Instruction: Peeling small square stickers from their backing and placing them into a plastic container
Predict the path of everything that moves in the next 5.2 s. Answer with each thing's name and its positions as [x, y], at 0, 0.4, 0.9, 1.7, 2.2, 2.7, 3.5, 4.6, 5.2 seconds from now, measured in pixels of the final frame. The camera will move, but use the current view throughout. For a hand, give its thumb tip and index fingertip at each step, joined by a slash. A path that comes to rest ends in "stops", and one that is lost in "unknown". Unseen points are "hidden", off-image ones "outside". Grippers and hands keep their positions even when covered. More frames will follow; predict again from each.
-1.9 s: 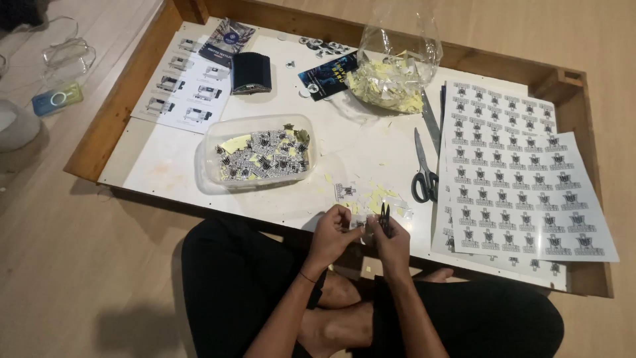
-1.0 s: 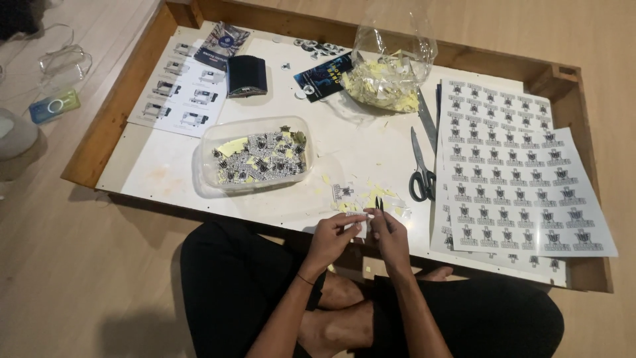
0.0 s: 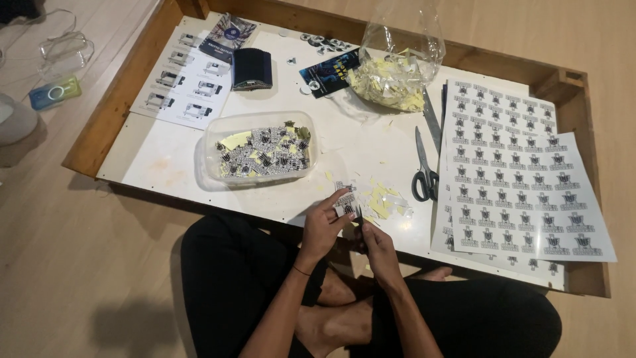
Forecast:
small printed sticker: [349, 206] [348, 208] [354, 219] [346, 207] [345, 208] [345, 209] [345, 208] [348, 212] [350, 212]
small black thread snips: [361, 222] [360, 221] [376, 220] [363, 220] [359, 221] [359, 221] [360, 222] stops
left hand: [352, 214]/[346, 186] [347, 206]/[348, 184] [356, 218]/[347, 190] [354, 210]/[350, 208] [356, 209]/[345, 227] [356, 212]/[351, 220] [354, 212]/[349, 204] [354, 213]/[348, 193] [356, 214]/[351, 195]
right hand: [367, 223]/[356, 241] [368, 226]/[358, 217] [364, 225]/[361, 224] [370, 225]/[353, 230] [368, 229]/[358, 219] [366, 227]/[354, 221] [363, 225]/[349, 239] [365, 224]/[351, 227] [366, 225]/[358, 215]

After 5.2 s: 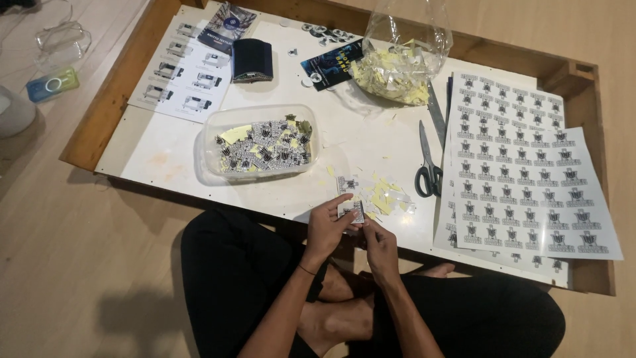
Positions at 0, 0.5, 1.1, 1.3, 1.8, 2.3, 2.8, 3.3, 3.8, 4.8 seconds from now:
small black thread snips: [362, 225] [388, 221] [385, 222] [377, 221] [378, 222] [383, 220] [376, 218] [359, 223] stops
left hand: [357, 213]/[352, 193] [357, 214]/[353, 197] [358, 211]/[354, 201] [356, 211]/[350, 201] [361, 213]/[358, 214] [358, 216]/[354, 216] [352, 210]/[346, 204] [351, 209]/[345, 204] [354, 210]/[347, 205] [349, 208]/[349, 208]
right hand: [367, 223]/[359, 213] [374, 220]/[374, 211] [366, 221]/[364, 223] [388, 215]/[364, 213] [359, 225]/[359, 228] [366, 219]/[366, 222] [384, 219]/[368, 220] [365, 224]/[351, 219] [365, 222]/[352, 221] [367, 223]/[355, 227]

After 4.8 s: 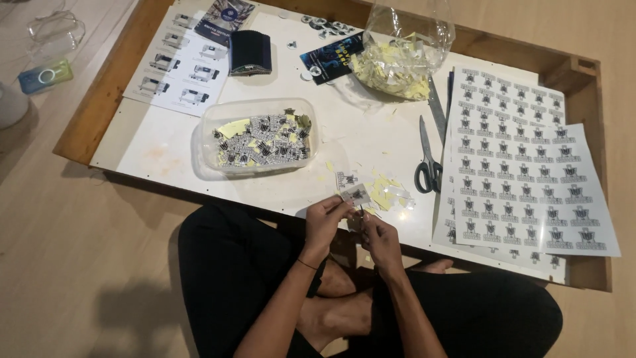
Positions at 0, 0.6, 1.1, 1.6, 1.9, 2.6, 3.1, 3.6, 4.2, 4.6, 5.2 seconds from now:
small printed sticker: [356, 196] [359, 198] [358, 200] [355, 203] [355, 203] [355, 203] [355, 200] [355, 202] [356, 204] [356, 205] [355, 209]
left hand: [350, 202]/[350, 202] [355, 205]/[349, 202] [356, 207]/[353, 199] [348, 200]/[346, 189] [349, 202]/[346, 192] [351, 202]/[346, 196] [358, 206]/[348, 197] [357, 207]/[346, 198] [358, 210]/[347, 199] [358, 211]/[347, 193] [355, 206]/[351, 194]
right hand: [368, 217]/[355, 221] [368, 215]/[355, 214] [367, 216]/[354, 218] [367, 218]/[354, 218] [370, 216]/[360, 235] [367, 217]/[360, 236] [369, 217]/[356, 211] stops

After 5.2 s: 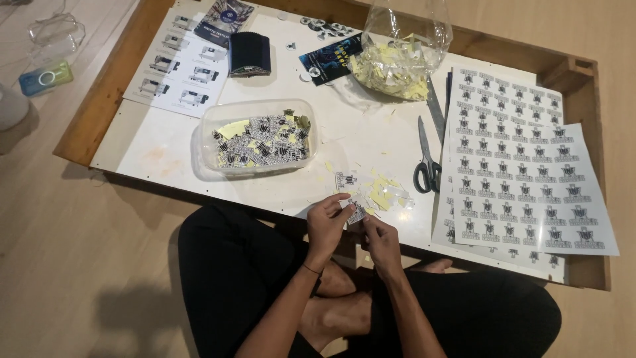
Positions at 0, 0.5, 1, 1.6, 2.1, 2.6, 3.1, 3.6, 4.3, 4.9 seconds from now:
small printed sticker: [354, 210] [354, 211] [356, 214] [358, 216] [360, 219] [355, 227] [352, 208] [351, 206] [350, 204] [359, 205]
small black thread snips: [363, 221] [364, 220] [365, 221] [367, 221] [370, 219] [377, 219] [371, 213] [362, 218] [361, 217] [377, 215]
left hand: [353, 207]/[349, 195] [354, 209]/[352, 198] [351, 203]/[348, 198] [354, 206]/[350, 201] [358, 211]/[354, 205] [359, 214]/[358, 206] [356, 209]/[352, 205] stops
right hand: [368, 219]/[358, 211] [368, 218]/[354, 224] [364, 214]/[355, 230] [367, 217]/[354, 224] [369, 217]/[355, 225] [362, 217]/[360, 216] [378, 211]/[363, 225] [368, 217]/[355, 226] [367, 216]/[356, 222] [369, 218]/[367, 217]

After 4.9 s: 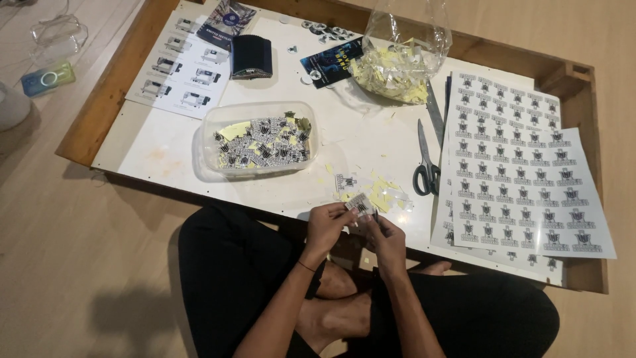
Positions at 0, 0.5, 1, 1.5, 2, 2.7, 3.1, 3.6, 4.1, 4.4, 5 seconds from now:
small black thread snips: [377, 217] [360, 218] [359, 219] [362, 218] [360, 220] [370, 217] [387, 217] [361, 218] stops
left hand: [356, 210]/[352, 208] [352, 206]/[349, 203] [352, 207]/[349, 205] [348, 206]/[348, 202] [346, 208]/[346, 203] [344, 205]/[345, 199] [361, 213]/[361, 205] [349, 206]/[350, 200] [351, 208]/[352, 203] stops
right hand: [369, 219]/[367, 219] [365, 222]/[356, 217] [365, 221]/[354, 221] [367, 222]/[358, 218] [365, 220]/[360, 236] [372, 219]/[363, 225] [375, 215]/[375, 218] [368, 220]/[354, 221] [368, 215]/[358, 237] [367, 216]/[365, 240] [366, 216]/[363, 240]

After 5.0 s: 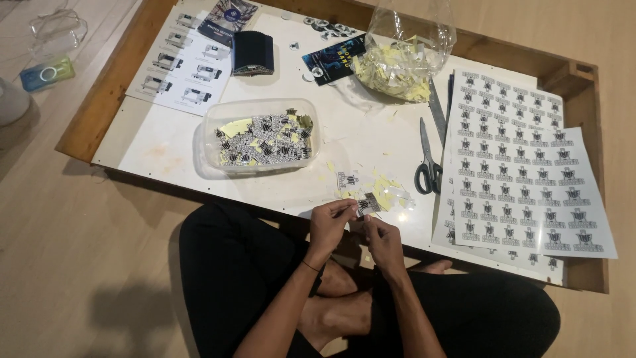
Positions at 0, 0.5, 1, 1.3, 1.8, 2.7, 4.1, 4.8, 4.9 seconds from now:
small printed sticker: [367, 205] [359, 199] [358, 198] [358, 200] [359, 198] [357, 198] [358, 200] [353, 201] [352, 201]
right hand: [367, 215]/[364, 239] [372, 216]/[358, 224] [371, 217]/[357, 224] [369, 212]/[364, 236] [370, 209]/[364, 234] [370, 213]/[363, 237] [367, 209]/[362, 238] [367, 213]/[355, 229] [367, 215]/[355, 229]

